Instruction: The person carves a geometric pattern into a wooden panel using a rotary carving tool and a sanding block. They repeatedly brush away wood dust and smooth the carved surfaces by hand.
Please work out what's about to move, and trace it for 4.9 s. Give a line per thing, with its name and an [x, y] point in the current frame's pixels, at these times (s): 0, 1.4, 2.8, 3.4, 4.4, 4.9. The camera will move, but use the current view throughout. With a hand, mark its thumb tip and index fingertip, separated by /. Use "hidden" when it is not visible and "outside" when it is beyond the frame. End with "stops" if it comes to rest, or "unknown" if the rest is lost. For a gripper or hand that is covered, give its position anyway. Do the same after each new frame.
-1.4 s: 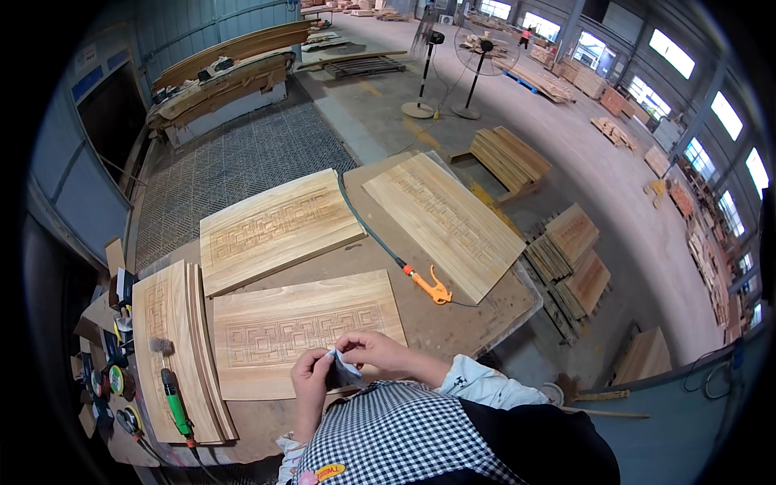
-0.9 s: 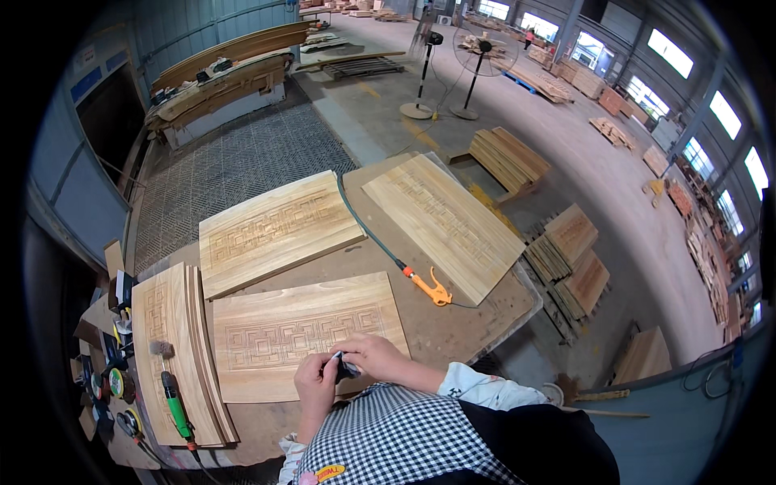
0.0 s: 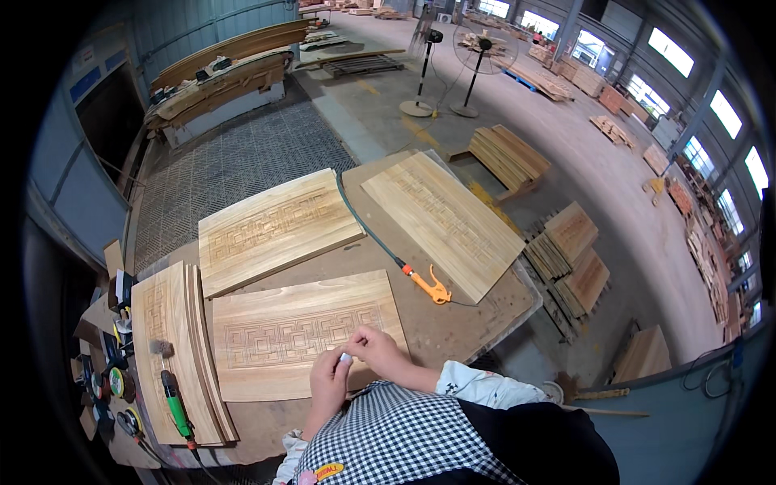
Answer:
small folded blue-grey sandpaper: [346, 359] [324, 397] hidden hidden hidden hidden
left hand: [344, 358]/[344, 349] [319, 382]/[318, 386] [287, 353]/[286, 359] [268, 344]/[267, 349] [307, 327]/[302, 329] [307, 333]/[304, 337]
right hand: [344, 348]/[349, 344] [359, 353]/[364, 349] [382, 338]/[387, 316] stops

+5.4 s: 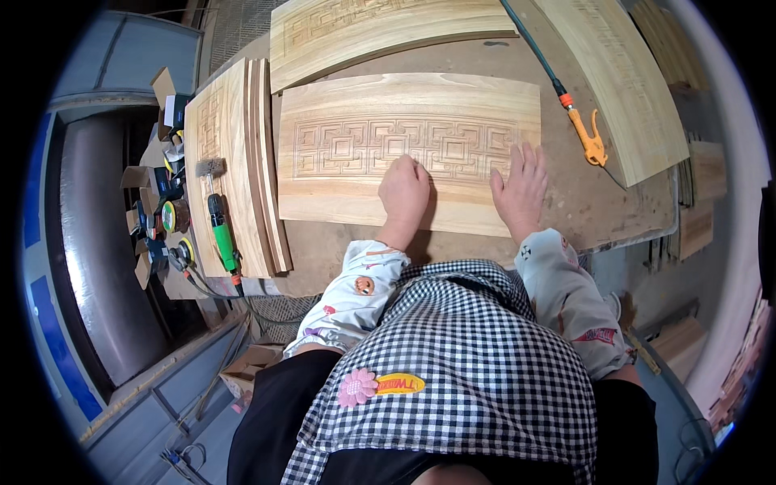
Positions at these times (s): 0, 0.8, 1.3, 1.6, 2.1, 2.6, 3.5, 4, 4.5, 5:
left hand: [418, 160]/[413, 165] [434, 145]/[429, 149] [465, 164]/[458, 162] [469, 166]/[459, 165] [441, 173]/[439, 168] [436, 163]/[432, 159] [455, 133]/[453, 135] [444, 156]/[441, 155] [437, 171]/[431, 174] [424, 278]/[433, 269]

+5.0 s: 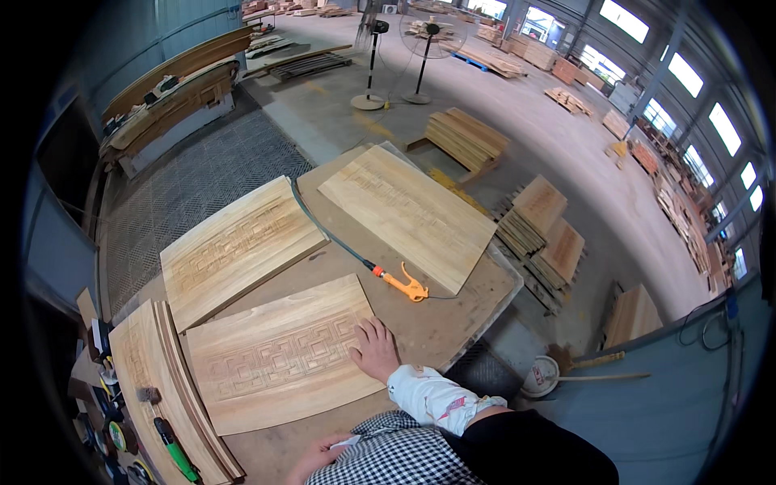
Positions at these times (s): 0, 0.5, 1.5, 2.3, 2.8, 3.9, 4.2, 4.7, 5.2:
small folded blue-grey sandpaper: [344, 443] [268, 414] [274, 417] hidden hidden hidden hidden hidden [296, 338]
left hand: [348, 445]/[352, 436] [274, 420]/[266, 410] [289, 428]/[272, 412] [300, 389]/[297, 385] [304, 380]/[305, 378] [337, 373]/[340, 370] [351, 371]/[351, 366] [329, 355]/[333, 350] [331, 335]/[335, 332]
right hand: [354, 350]/[358, 328] [356, 348]/[360, 325] [352, 351]/[355, 327] [366, 357]/[368, 334] [367, 359]/[369, 335] [372, 355]/[371, 335] stops

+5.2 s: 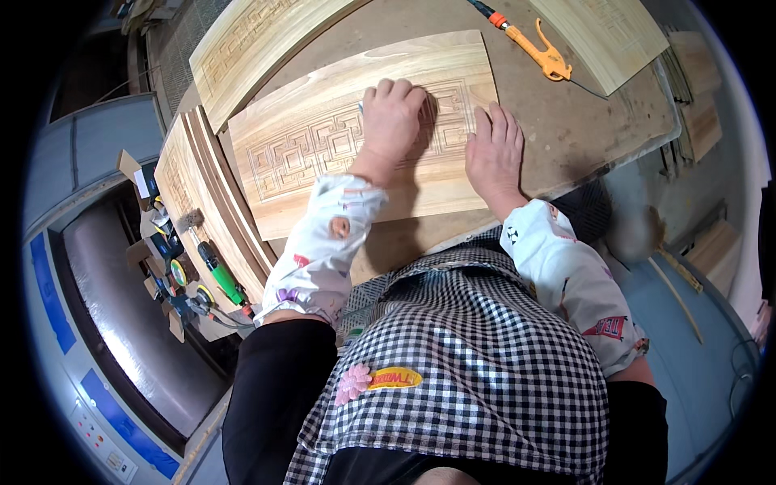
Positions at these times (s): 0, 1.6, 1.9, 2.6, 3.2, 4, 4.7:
small folded blue-grey sandpaper: [361, 108] [329, 263] [335, 248] [335, 245] [336, 244] [329, 248] [323, 252]
left hand: [414, 104]/[421, 99] [331, 258]/[330, 254] [336, 247]/[336, 245] [337, 244]/[337, 244] [337, 243]/[336, 242] [330, 247]/[331, 245] [325, 248]/[326, 247]
right hand: [473, 138]/[480, 110] [408, 166]/[388, 113] [369, 168]/[335, 129] [321, 179]/[283, 143] [297, 187]/[274, 177] [456, 174]/[432, 148] [460, 197]/[442, 156]

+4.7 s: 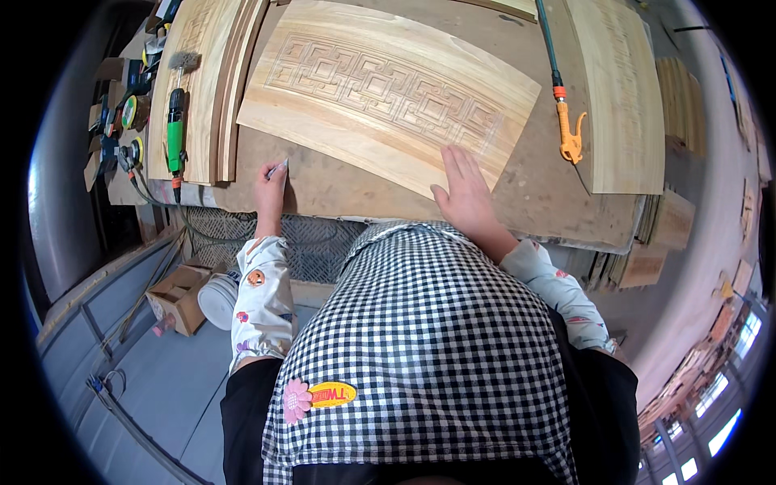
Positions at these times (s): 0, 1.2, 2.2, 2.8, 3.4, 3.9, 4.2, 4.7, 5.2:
small folded blue-grey sandpaper: [276, 169] [279, 168] [502, 134] [481, 130] [465, 121] [483, 131] [488, 132] [510, 127] [497, 114]
left hand: [281, 166]/[281, 166] [281, 166]/[280, 166] [449, 150]/[449, 119] [380, 102]/[374, 84] stops
right hand: [437, 190]/[446, 150] [466, 161]/[477, 128] [490, 136]/[491, 127] [486, 135]/[487, 135] [477, 127]/[479, 128] [479, 127]/[483, 127] [482, 128]/[486, 129] [498, 121]/[501, 122] [489, 109]/[492, 110]

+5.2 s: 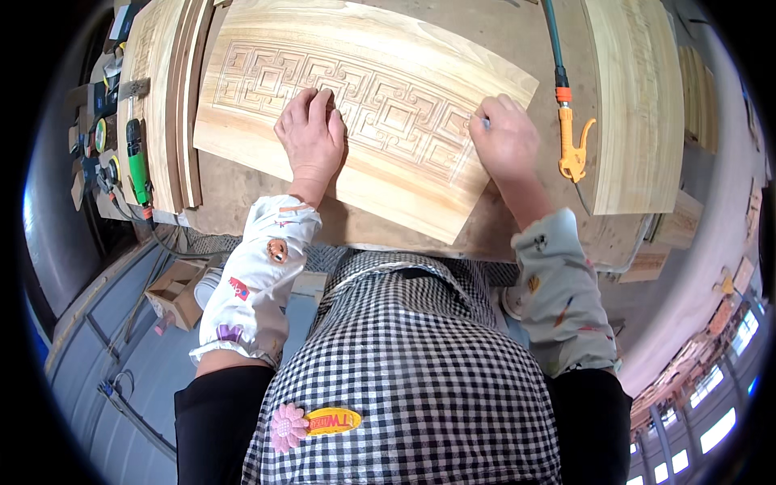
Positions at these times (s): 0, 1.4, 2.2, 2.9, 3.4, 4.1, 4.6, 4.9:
small folded blue-grey sandpaper: [484, 121] [410, 83] [415, 103] [398, 63] [388, 70] [350, 58] hidden hidden
left hand: [335, 111]/[328, 90] [338, 111]/[331, 91] [341, 110]/[333, 90] [267, 100]/[252, 91] stops
right hand: [473, 114]/[477, 116] [404, 81]/[409, 81] [412, 100]/[417, 102] [387, 63]/[397, 63] [375, 67]/[382, 68] [338, 53]/[344, 54] [330, 52]/[333, 52] [332, 55]/[338, 55]

